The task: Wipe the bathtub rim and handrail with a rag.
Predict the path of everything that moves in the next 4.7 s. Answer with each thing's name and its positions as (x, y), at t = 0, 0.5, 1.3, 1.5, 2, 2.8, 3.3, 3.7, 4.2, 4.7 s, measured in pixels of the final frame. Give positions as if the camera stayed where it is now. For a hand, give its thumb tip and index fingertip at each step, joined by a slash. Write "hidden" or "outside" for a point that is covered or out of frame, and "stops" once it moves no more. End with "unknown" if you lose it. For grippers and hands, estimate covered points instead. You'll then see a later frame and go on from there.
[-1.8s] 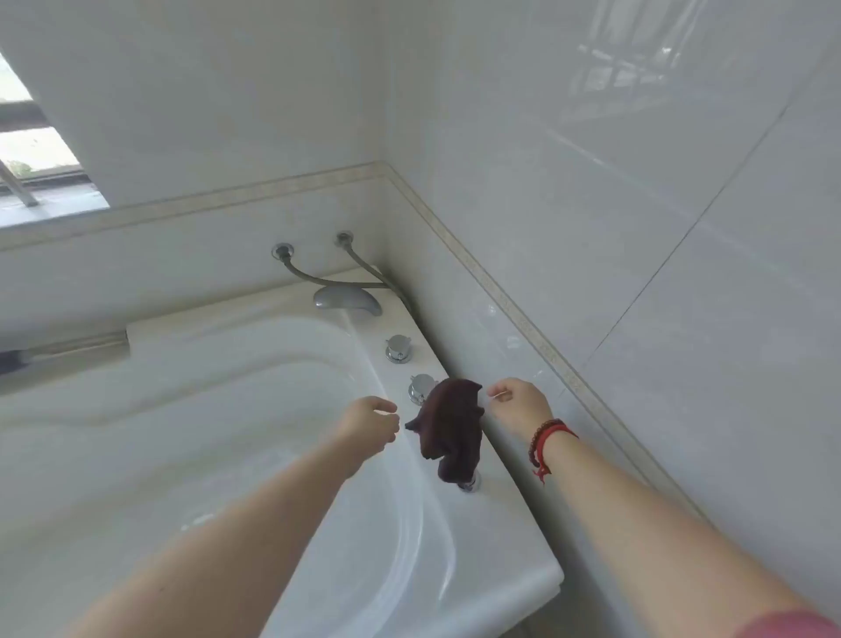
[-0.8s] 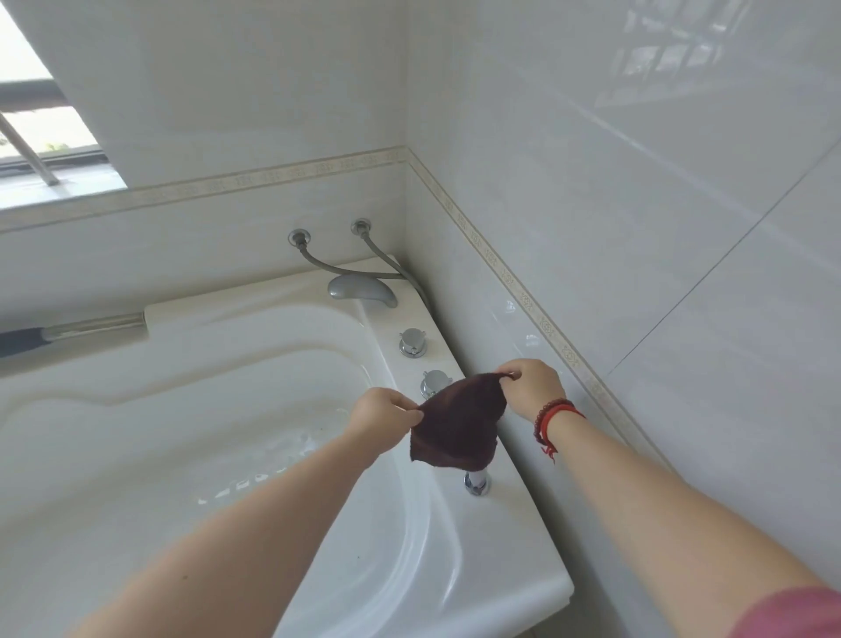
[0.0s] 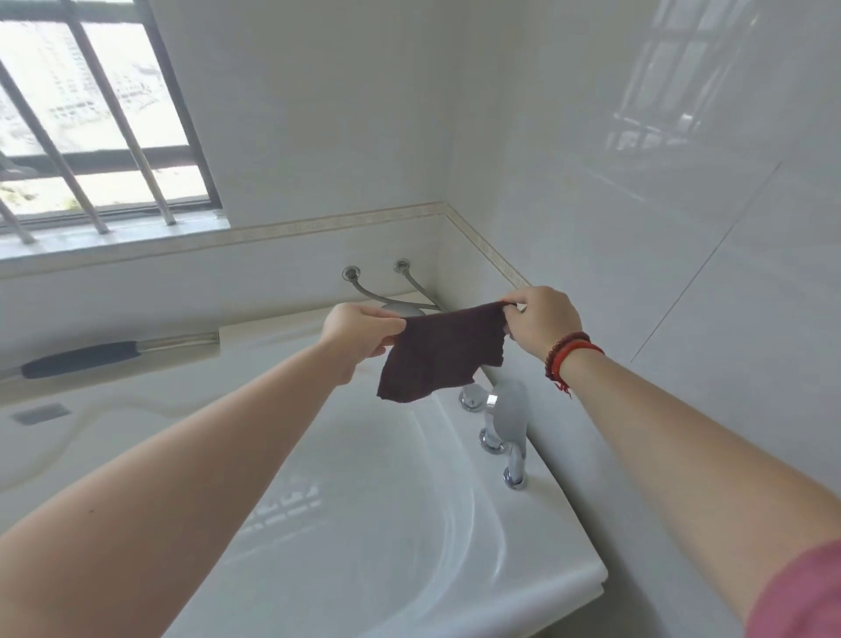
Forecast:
dark brown rag: (440, 351) (312, 414) (80, 521) (72, 536) outside outside outside outside outside outside
left hand: (400, 325)/(404, 322) (244, 370)/(259, 349) outside outside outside outside outside outside outside outside
right hand: (515, 303)/(495, 302) (405, 345)/(393, 345) (222, 425)/(187, 440) (209, 445)/(188, 448) (105, 560)/(96, 557) outside outside outside outside outside

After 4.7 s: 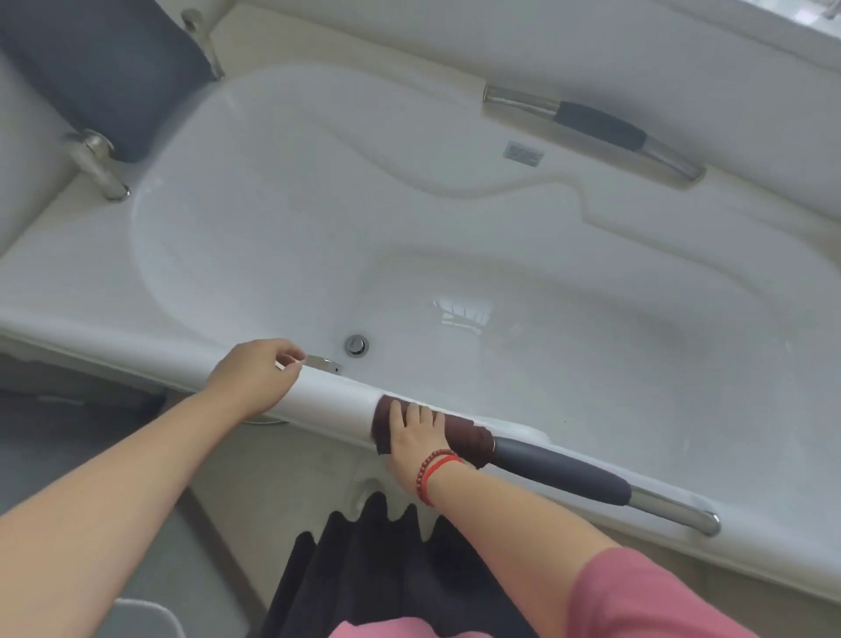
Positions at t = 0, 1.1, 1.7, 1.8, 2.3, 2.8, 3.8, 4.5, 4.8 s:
dark brown rag: (432, 431) (446, 433) (469, 444) (476, 446) (512, 455) (528, 459) (530, 459) (571, 471) (585, 475)
left hand: (295, 357)/(304, 351) (300, 330)/(315, 328) (318, 335)/(333, 334) (323, 335)/(337, 334) (337, 341)/(351, 340) (379, 363)/(390, 365) (449, 388)/(460, 391) (483, 389)/(496, 395) (488, 390)/(500, 396)
right hand: (397, 449)/(400, 396) (407, 431)/(409, 415) (433, 435)/(435, 420) (441, 435)/(442, 421) (479, 447)/(475, 428) (484, 456)/(493, 438) (488, 456)/(491, 435) (534, 475)/(535, 443) (537, 477)/(538, 445)

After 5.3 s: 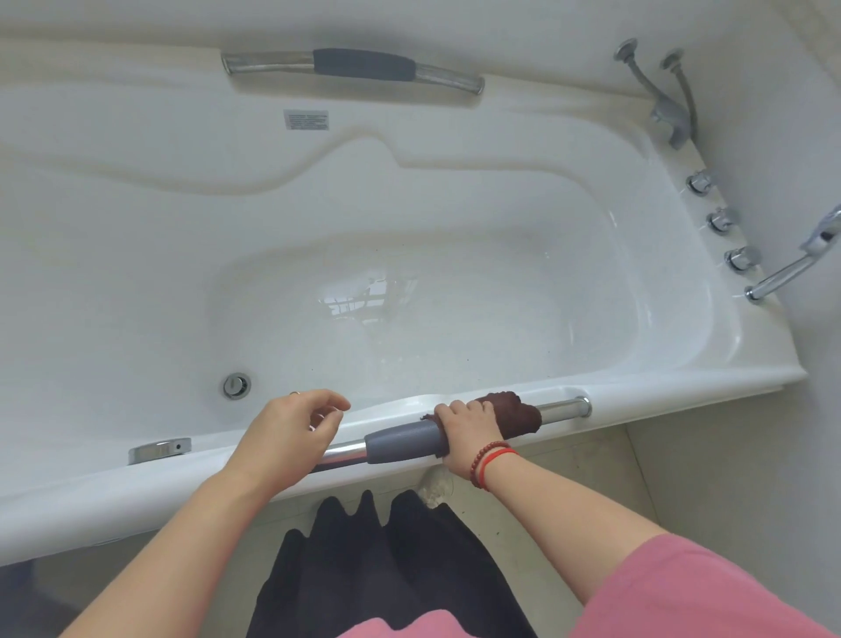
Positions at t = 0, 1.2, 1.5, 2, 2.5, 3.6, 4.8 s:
dark brown rag: (486, 420) (546, 406) (544, 406) (557, 403) (571, 400) (614, 395) (629, 394)
left hand: (337, 406)/(352, 404) (402, 394)/(420, 396) (422, 392)/(440, 393) (460, 387)/(476, 386) (489, 377)/(507, 377) (541, 366)/(560, 365) (555, 366)/(581, 366)
right hand: (446, 445)/(438, 414) (519, 427)/(505, 407) (517, 423)/(502, 409) (531, 420)/(517, 404) (552, 418)/(534, 402) (603, 422)/(589, 372) (608, 418)/(599, 370)

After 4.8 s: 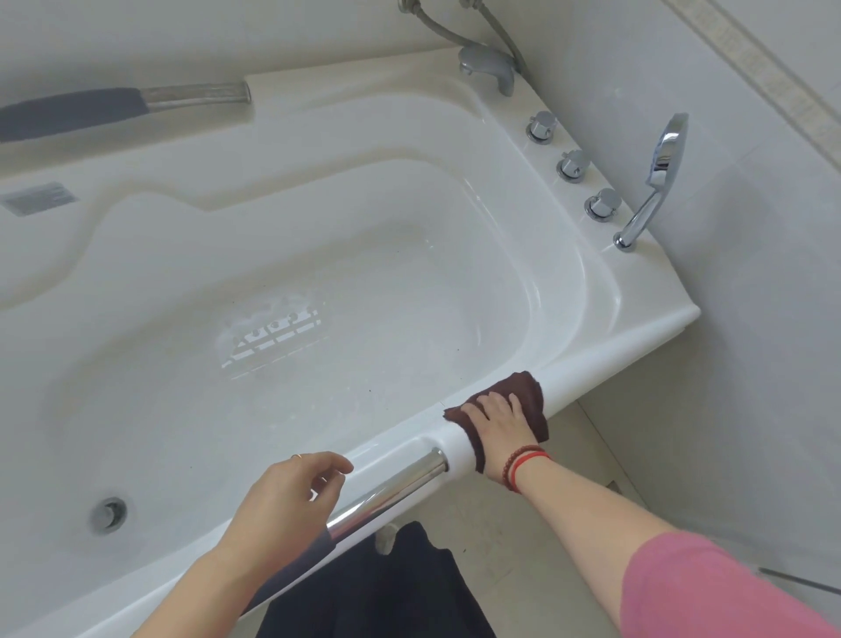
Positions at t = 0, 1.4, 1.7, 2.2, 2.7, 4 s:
dark brown rag: (501, 417) (496, 418) (515, 406) (539, 390) (554, 380) (579, 362)
left hand: (341, 467)/(360, 470) (362, 461)/(379, 465) (421, 432)/(446, 431) (470, 393)/(485, 389) (497, 367)/(508, 363) (503, 353)/(514, 351)
right hand: (483, 453)/(463, 396) (483, 459)/(454, 404) (503, 440)/(472, 392) (524, 424)/(495, 380) (532, 416)/(509, 374) (560, 398)/(543, 352)

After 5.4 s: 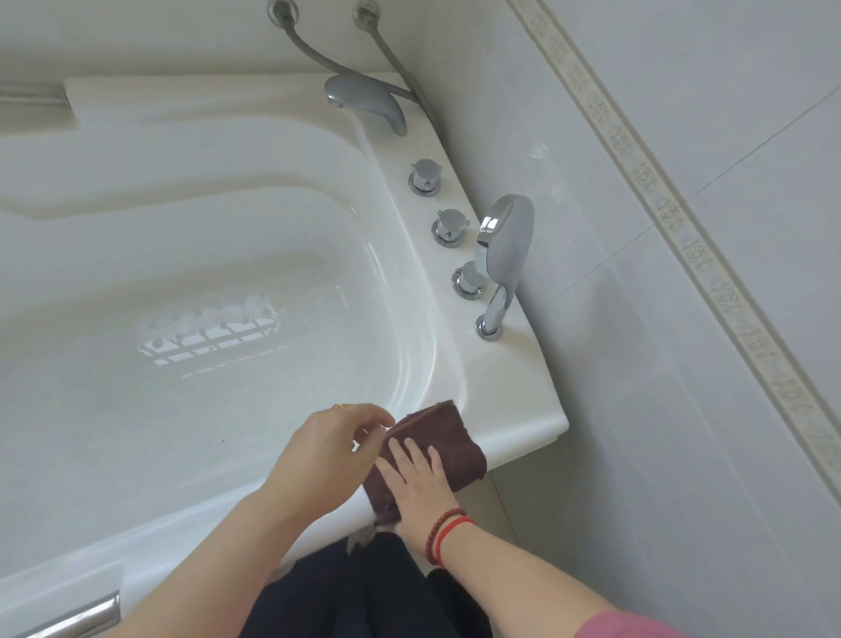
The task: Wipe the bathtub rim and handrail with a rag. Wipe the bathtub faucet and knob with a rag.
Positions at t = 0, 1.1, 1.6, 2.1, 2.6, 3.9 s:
dark brown rag: (424, 458) (462, 420) (465, 376) (491, 375) (514, 403) (515, 403)
left hand: (379, 419)/(395, 413) (411, 384)/(426, 384) (420, 366)/(433, 364) (417, 358)/(432, 357) (412, 370)/(428, 368) (416, 365)/(432, 363)
right hand: (381, 512)/(379, 449) (413, 438)/(419, 403) (416, 388)/(425, 364) (457, 377)/(465, 352) (480, 406)/(505, 396) (472, 403)/(490, 385)

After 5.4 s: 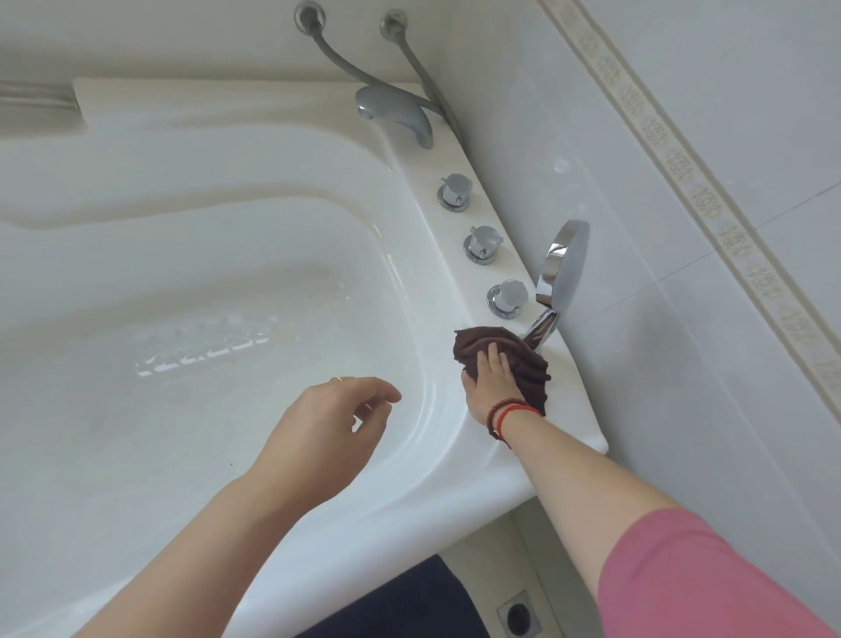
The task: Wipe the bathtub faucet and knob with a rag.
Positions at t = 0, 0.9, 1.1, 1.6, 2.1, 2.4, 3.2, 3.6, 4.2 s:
dark brown rag: (502, 370) (489, 333) (490, 338) (495, 351) (466, 281) (471, 302) (461, 284) (458, 279) (452, 258)
left hand: (383, 396)/(404, 389) (442, 334)/(458, 330) (448, 326)/(463, 323) (448, 317)/(462, 314) (438, 325)/(456, 322) (440, 298)/(460, 294) (429, 302)/(448, 298) (409, 273)/(435, 265) (375, 188)/(394, 188)
right hand: (467, 370)/(483, 347) (458, 336)/(480, 307) (457, 361)/(482, 326) (475, 402)/(479, 347) (452, 296)/(464, 262) (449, 312)/(466, 278) (443, 293)/(452, 258) (434, 280)/(448, 248) (427, 261)/(440, 231)

